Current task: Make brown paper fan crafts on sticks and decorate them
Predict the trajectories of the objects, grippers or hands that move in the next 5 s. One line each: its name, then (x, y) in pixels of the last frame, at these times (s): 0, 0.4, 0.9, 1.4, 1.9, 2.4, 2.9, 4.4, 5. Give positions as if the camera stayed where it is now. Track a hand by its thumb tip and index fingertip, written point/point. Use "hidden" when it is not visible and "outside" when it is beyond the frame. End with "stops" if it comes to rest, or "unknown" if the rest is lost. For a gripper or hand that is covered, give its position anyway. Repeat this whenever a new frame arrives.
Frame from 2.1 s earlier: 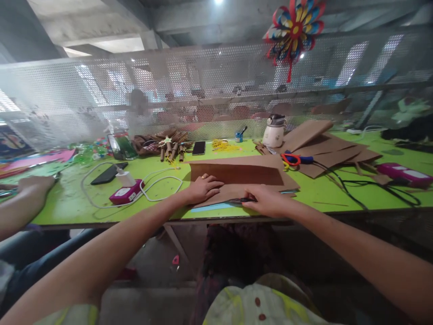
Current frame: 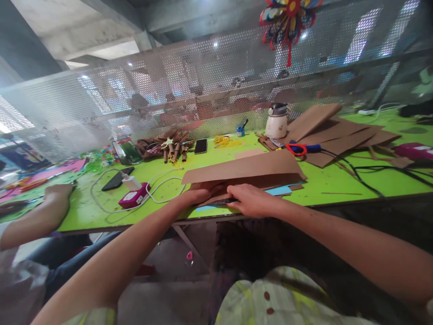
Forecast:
brown paper strip: hidden hidden (227, 190) (235, 189) (221, 185) (238, 187) (238, 185) (240, 177) (270, 182)
red utility knife: (229, 200) (218, 203) (215, 209) (269, 151) (240, 176) (247, 140) (237, 148) (240, 154) (240, 154)
large creased brown paper sheet: (244, 175) (242, 174) (241, 174) (234, 174) (233, 168) (233, 167) (232, 163) (244, 177) (244, 177)
left hand: (221, 187)/(225, 182) (218, 190)/(224, 182) (221, 187)/(223, 183) (221, 187)/(221, 179) (219, 187)/(223, 179) (219, 187)/(222, 180) (219, 188)/(223, 179) (205, 173)/(199, 174) (206, 160)/(204, 155)
right hand: (230, 204)/(233, 201) (220, 208)/(222, 203) (215, 217)/(216, 211) (272, 158)/(274, 157) (254, 187)/(248, 181) (253, 147)/(252, 144) (238, 155)/(237, 151) (279, 160)/(283, 161) (313, 182)/(301, 174)

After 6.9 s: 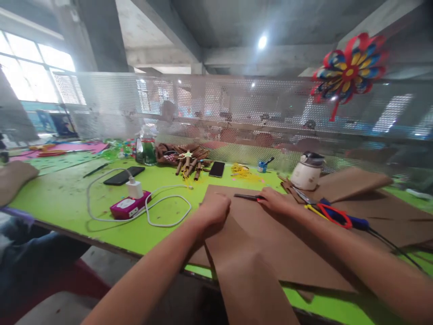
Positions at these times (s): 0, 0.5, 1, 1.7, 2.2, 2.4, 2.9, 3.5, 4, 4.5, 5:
brown paper strip: (249, 275) (250, 266) (255, 278) (283, 259) (287, 271) (301, 246) (250, 175) (232, 257) (247, 235) (269, 235) (286, 257)
red utility knife: (256, 198) (211, 194) (218, 194) (240, 195) stops
left hand: (225, 210)/(228, 212) (231, 211)/(231, 210) (243, 196)/(255, 192) (269, 191)/(266, 193) (272, 193)/(272, 197) (251, 174)/(251, 173) (206, 139)/(214, 149) (298, 236)/(285, 241) (273, 186)/(271, 188) (277, 196)/(274, 197) (276, 181)/(276, 186)
right hand: (258, 199)/(258, 199) (219, 194)/(216, 189) (264, 200)/(254, 206) (282, 194)/(277, 192) (287, 193)/(286, 193) (290, 188)/(284, 193) (301, 207)/(292, 205) (294, 241)/(295, 239) (305, 175)/(291, 179) (330, 169)/(309, 184) (295, 188)/(295, 196)

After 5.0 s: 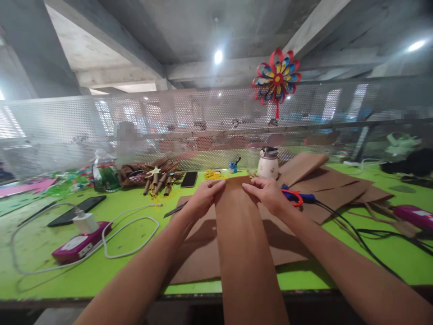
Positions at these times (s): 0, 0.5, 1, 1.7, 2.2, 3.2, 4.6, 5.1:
brown paper strip: (245, 253) (246, 252) (246, 254) (248, 258) (247, 256) (256, 263) (238, 259) (241, 266)
left hand: (227, 183)/(231, 187) (232, 193)/(236, 185) (227, 193)/(232, 190) (237, 197)/(232, 205) (238, 195)/(233, 204) (240, 199)/(233, 205) (237, 198)/(225, 206) (232, 194)/(224, 204)
right hand: (245, 185)/(248, 193) (245, 189)/(242, 183) (248, 191)/(246, 186) (243, 198)/(240, 196) (241, 197)/(240, 199) (241, 197)/(244, 200) (237, 195)/(244, 202) (241, 195)/(248, 202)

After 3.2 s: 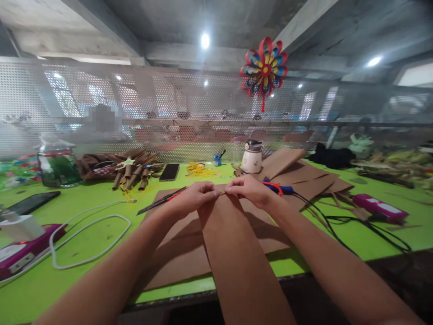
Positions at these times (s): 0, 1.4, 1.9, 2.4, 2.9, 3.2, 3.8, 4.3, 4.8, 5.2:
brown paper strip: (238, 260) (219, 258) (222, 265) (223, 266) (225, 268) (225, 267) (233, 263) (225, 258) stops
left hand: (223, 194)/(216, 200) (220, 193)/(207, 201) (215, 189)/(206, 200) (218, 191)/(209, 200) (220, 192)/(210, 201) (221, 193)/(212, 200) (213, 192)/(205, 202) (212, 188)/(216, 181) (206, 185)/(208, 186) (207, 186)/(209, 190)
right hand: (225, 191)/(227, 195) (220, 190)/(227, 197) (224, 189)/(232, 197) (223, 185)/(222, 197) (223, 189)/(226, 198) (221, 193)/(222, 197) (226, 190)/(227, 193) (230, 186)/(231, 189) stops

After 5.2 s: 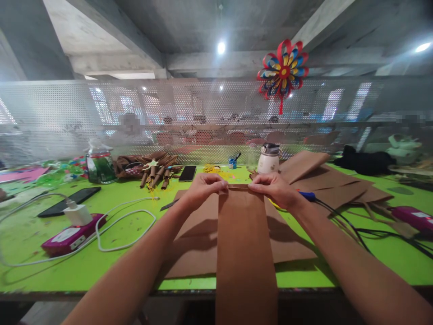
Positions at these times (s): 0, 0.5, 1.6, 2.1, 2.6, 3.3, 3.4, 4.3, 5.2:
brown paper strip: (245, 255) (242, 252) (252, 258) (255, 261) (255, 264) (250, 259) (250, 259) (241, 267) (239, 267)
left hand: (226, 186)/(227, 191) (231, 190)/(229, 177) (238, 192)/(230, 202) (237, 196)/(231, 204) (238, 196)/(232, 206) (235, 196)/(228, 205) (237, 197)/(230, 205) (234, 198)/(224, 206) (228, 201)/(221, 207)
right hand: (250, 188)/(252, 191) (250, 188)/(251, 191) (245, 192)/(243, 195) (244, 194)/(242, 197) (242, 194)/(243, 198) (244, 195)/(245, 198) (244, 194)/(245, 198) (244, 196)/(246, 200) (248, 195)/(248, 199)

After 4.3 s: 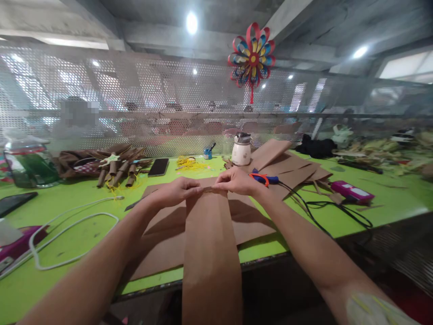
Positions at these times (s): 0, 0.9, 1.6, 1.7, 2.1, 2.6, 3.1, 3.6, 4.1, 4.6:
brown paper strip: (211, 255) (210, 256) (211, 255) (214, 256) (210, 258) (211, 261) (216, 259) (216, 259) (215, 260) (248, 254)
left hand: (204, 191)/(195, 200) (197, 194)/(191, 201) (194, 191)/(186, 200) (194, 191)/(187, 200) (191, 187)/(185, 194) (190, 190)/(184, 196) (204, 192)/(201, 195) (201, 191)/(196, 198) (204, 195)/(207, 194) (197, 175)/(202, 183)
right hand: (214, 188)/(216, 191) (217, 187)/(218, 190) (219, 184)/(224, 189) (219, 182)/(225, 187) (219, 182)/(224, 187) (217, 179)/(220, 187) (212, 187)/(216, 190) (215, 185)/(221, 192) (214, 195)/(204, 186) (215, 180)/(214, 180)

